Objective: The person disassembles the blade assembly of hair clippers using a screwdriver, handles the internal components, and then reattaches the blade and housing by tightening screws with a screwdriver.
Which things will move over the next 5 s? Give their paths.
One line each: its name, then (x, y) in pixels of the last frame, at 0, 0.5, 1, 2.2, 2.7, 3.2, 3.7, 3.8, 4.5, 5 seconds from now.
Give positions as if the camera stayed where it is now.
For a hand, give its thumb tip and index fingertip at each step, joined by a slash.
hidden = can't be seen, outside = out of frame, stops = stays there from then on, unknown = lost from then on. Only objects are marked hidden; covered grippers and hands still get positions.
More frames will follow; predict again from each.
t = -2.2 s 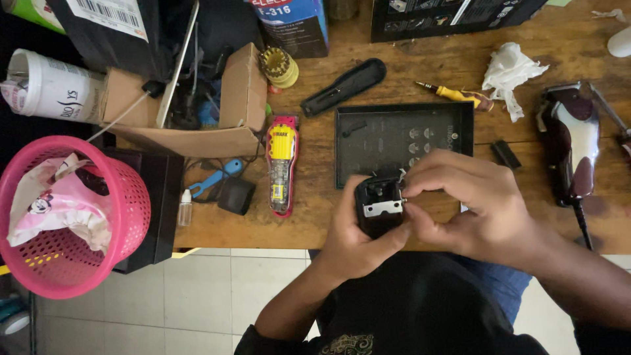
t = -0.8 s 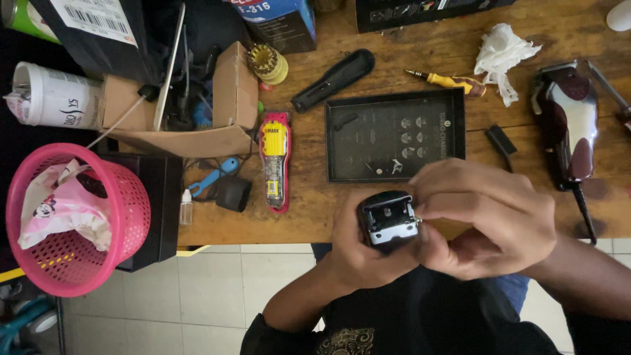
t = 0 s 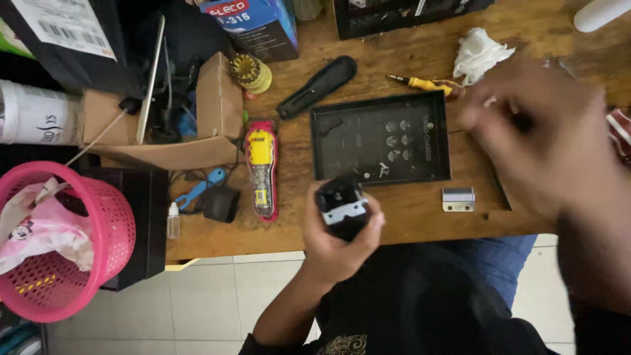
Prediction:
black hair clipper body: (343, 209) (336, 199) (340, 194) (343, 193) (360, 197) (384, 206) (411, 211) (413, 212) (408, 219) (403, 221)
silver clipper blade: (457, 199) (457, 199) (457, 199) (457, 199) (451, 192) (508, 191) (512, 189) (508, 195) (430, 200) (415, 203)
left hand: (380, 219)/(356, 195) (369, 210)/(351, 191) (370, 205)/(353, 184) (374, 203)/(357, 181) (391, 209)/(376, 185) (414, 225)/(397, 197) (440, 233)/(424, 201) (443, 236)/(427, 202) (420, 227)/(426, 204) (420, 226)/(422, 200)
right hand: (462, 125)/(467, 114) (455, 87)/(438, 73) (461, 128)/(455, 105) (490, 202)/(485, 172) (460, 210)/(456, 186) (504, 200)/(516, 191) (526, 211)/(488, 186) (527, 199)/(483, 191) (431, 205)/(429, 182) (416, 207)/(428, 188)

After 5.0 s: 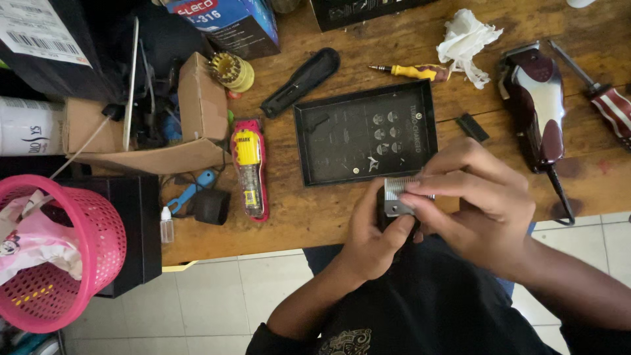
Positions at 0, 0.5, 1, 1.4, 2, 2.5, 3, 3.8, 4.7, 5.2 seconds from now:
black hair clipper body: (394, 214) (392, 217) (389, 219) (385, 222) (377, 224) (374, 226) (372, 223) (345, 219) (316, 212) (319, 214)
silver clipper blade: (404, 195) (400, 197) (397, 199) (392, 202) (380, 214) (378, 215) (373, 213) (341, 209) (310, 203) (313, 205)
left hand: (412, 218)/(414, 191) (406, 220)/(408, 186) (403, 221)/(406, 191) (399, 229)/(404, 196) (393, 227)/(396, 198) (393, 224)/(392, 198) (385, 224)/(387, 197) (349, 215)/(353, 196) (317, 207)/(324, 189) (320, 209)/(327, 193)
right hand: (404, 200)/(414, 180) (418, 207)/(403, 183) (420, 206)/(399, 188) (414, 211)/(394, 191) (399, 224)/(381, 203) (396, 223)/(380, 202) (387, 224)/(374, 202) (397, 112)/(384, 85) (386, 179)/(365, 172) (374, 173)/(369, 169)

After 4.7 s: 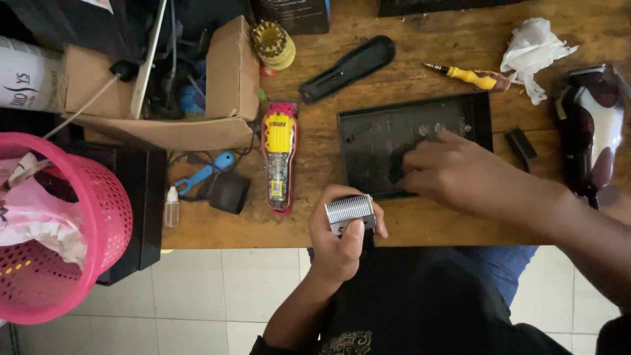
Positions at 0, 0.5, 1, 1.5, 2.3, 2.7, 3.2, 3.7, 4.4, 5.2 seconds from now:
black hair clipper body: (355, 225) (359, 228) (372, 229) (392, 230) (396, 232) (399, 232) (404, 226) (406, 232) (405, 226) (413, 226)
silver clipper blade: (350, 214) (354, 217) (367, 216) (391, 217) (402, 220) (404, 221) (402, 212) (400, 210) (400, 205) (415, 206)
small silver screw: hidden hidden (492, 175) (446, 239) (422, 235) (420, 230) (418, 225) (416, 221) (416, 216) (431, 218)
small yellow screwdriver: (469, 76) (469, 76) (469, 76) (469, 76) (469, 76) (469, 76) (469, 76) (468, 80) (547, 114) (538, 251)
left hand: (360, 221)/(363, 199) (365, 223)/(367, 204) (379, 224)/(379, 204) (405, 225)/(399, 205) (412, 231)/(407, 206) (415, 233)/(410, 208) (410, 224)/(411, 207) (406, 219)/(410, 204) (412, 215)/(414, 202) (426, 217)/(425, 206)
right hand: (426, 195)/(403, 184) (412, 186)/(406, 181) (511, 185)/(502, 177) (464, 252)/(455, 240) (428, 251)/(429, 236) (427, 243)/(437, 220) (427, 236)/(432, 219) (509, 76)/(506, 55) (555, 126)/(546, 93) (529, 278)/(533, 226)

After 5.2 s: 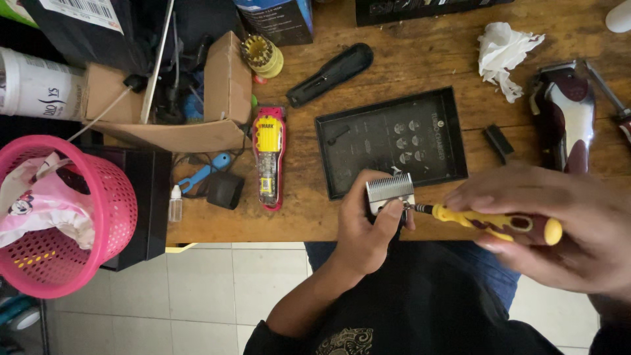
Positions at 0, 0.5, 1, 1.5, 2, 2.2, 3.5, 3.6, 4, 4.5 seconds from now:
black hair clipper body: (389, 211) (389, 210) (400, 215) (404, 215) (404, 216) (405, 217) (405, 221) (408, 220) (413, 218) (422, 216)
silver clipper blade: (390, 192) (386, 189) (394, 194) (405, 196) (406, 198) (409, 201) (414, 210) (414, 207) (409, 197) (418, 194)
small silver screw: (405, 203) (401, 199) (410, 206) (418, 207) hidden hidden (424, 223) (424, 219) (422, 210) (431, 206)
small yellow screwdriver: (485, 221) (526, 173) (453, 74) (471, 78) stops
American flag handled screwdriver: (624, 121) (624, 121) (624, 121) (624, 121) (624, 121) (624, 121) (624, 121) (624, 121) (624, 121) outside
left hand: (400, 202)/(401, 192) (395, 198)/(398, 190) (405, 203)/(407, 194) (411, 206)/(410, 189) (408, 209)/(410, 190) (409, 214)/(413, 188) (415, 224)/(416, 192) (415, 222)/(416, 192) (415, 210)/(417, 191) (426, 206)/(428, 187)
right hand: (487, 251)/(479, 198) (495, 198)/(511, 166) (457, 86)/(457, 66) (432, 222)/(426, 179) (427, 223)/(419, 183) (428, 224)/(419, 184) (432, 229)/(424, 191) (432, 227)/(426, 186) (491, 191)/(497, 154) (622, 170)/outside

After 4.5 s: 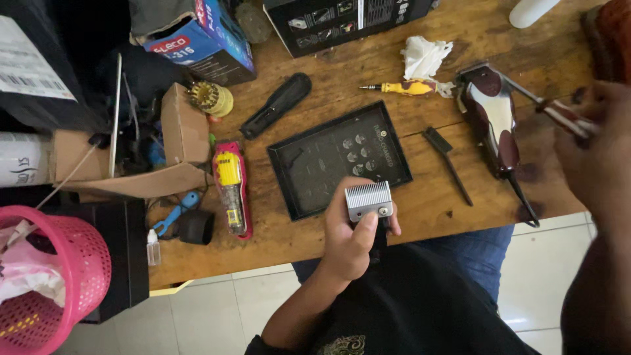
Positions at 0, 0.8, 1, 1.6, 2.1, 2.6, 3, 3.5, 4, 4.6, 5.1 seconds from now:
black hair clipper body: (376, 221) (364, 218) (364, 217) (362, 216) (369, 208) (372, 207) (378, 208) (373, 206) (375, 208) (371, 204) (367, 203)
silver clipper blade: (369, 201) (359, 197) (359, 196) (363, 196) (376, 188) (379, 189) (387, 188) (380, 188) (384, 193) (379, 187) (374, 185)
small silver screw: (383, 210) (373, 205) (373, 204) (378, 205) (388, 197) (392, 198) (399, 198) (393, 196) (396, 202) (391, 196) (387, 193)
American flag handled screwdriver: (562, 115) (583, 194) (555, 214) (528, 205) (508, 197) (503, 200) (508, 201) (496, 202) (511, 192) (509, 194) (501, 184)
left hand: (376, 211)/(378, 193) (365, 207)/(369, 194) (364, 204)/(369, 193) (370, 206)/(373, 193) (380, 201)/(381, 185) (384, 201)/(387, 187) (392, 201)/(394, 187) (385, 201)/(387, 184) (392, 207)/(386, 189) (387, 201)/(382, 186) (382, 198)/(373, 182)
right hand: (562, 148)/(566, 118) (555, 174)/(567, 148) (555, 181)/(567, 156) (549, 181)/(563, 156) (547, 177)/(561, 152) (548, 183)/(563, 159) (550, 171)/(567, 148) (552, 182)/(571, 159) (555, 179)/(575, 155) (551, 178)/(571, 156) (552, 175)/(574, 152)

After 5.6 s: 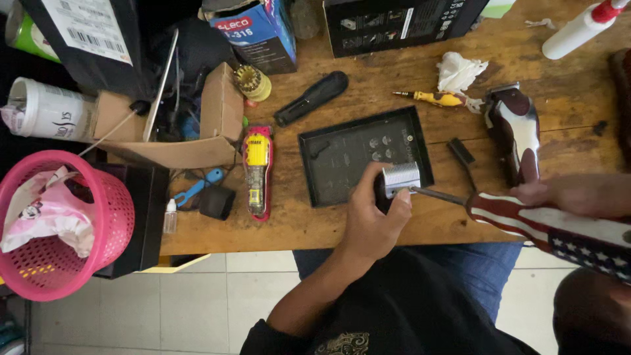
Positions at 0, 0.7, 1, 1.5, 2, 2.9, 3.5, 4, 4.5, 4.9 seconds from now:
black hair clipper body: (391, 195) (394, 195) (388, 192) (389, 200) (407, 216) (420, 228) (413, 221) (355, 215) (344, 214) (343, 218)
silver clipper blade: (401, 179) (405, 179) (398, 176) (392, 179) (408, 196) (432, 218) (422, 212) (350, 196) (345, 194) (344, 197)
small silver screw: (413, 188) (417, 189) (410, 185) (405, 188) (422, 204) (444, 230) (433, 222) (363, 204) (357, 203) (356, 206)
American flag handled screwdriver: (509, 215) (515, 217) (506, 218) (624, 97) (569, 143) (560, 143) stops
left hand: (407, 194)/(404, 181) (410, 191)/(406, 177) (404, 190)/(399, 176) (400, 193)/(400, 174) (414, 216)/(409, 175) (412, 243)/(415, 192) (406, 235)/(410, 191) (356, 219)/(338, 173) (355, 221)/(330, 169) (357, 226)/(330, 172)
right hand: (564, 197)/(588, 178) (568, 205)/(594, 187) (569, 216)/(597, 199) (598, 173)/(629, 151) (557, 182)/(581, 175) (452, 223)/(442, 196) (443, 216)/(435, 196) (466, 130)/(467, 114) (414, 142)/(419, 143) (414, 141)/(418, 143)

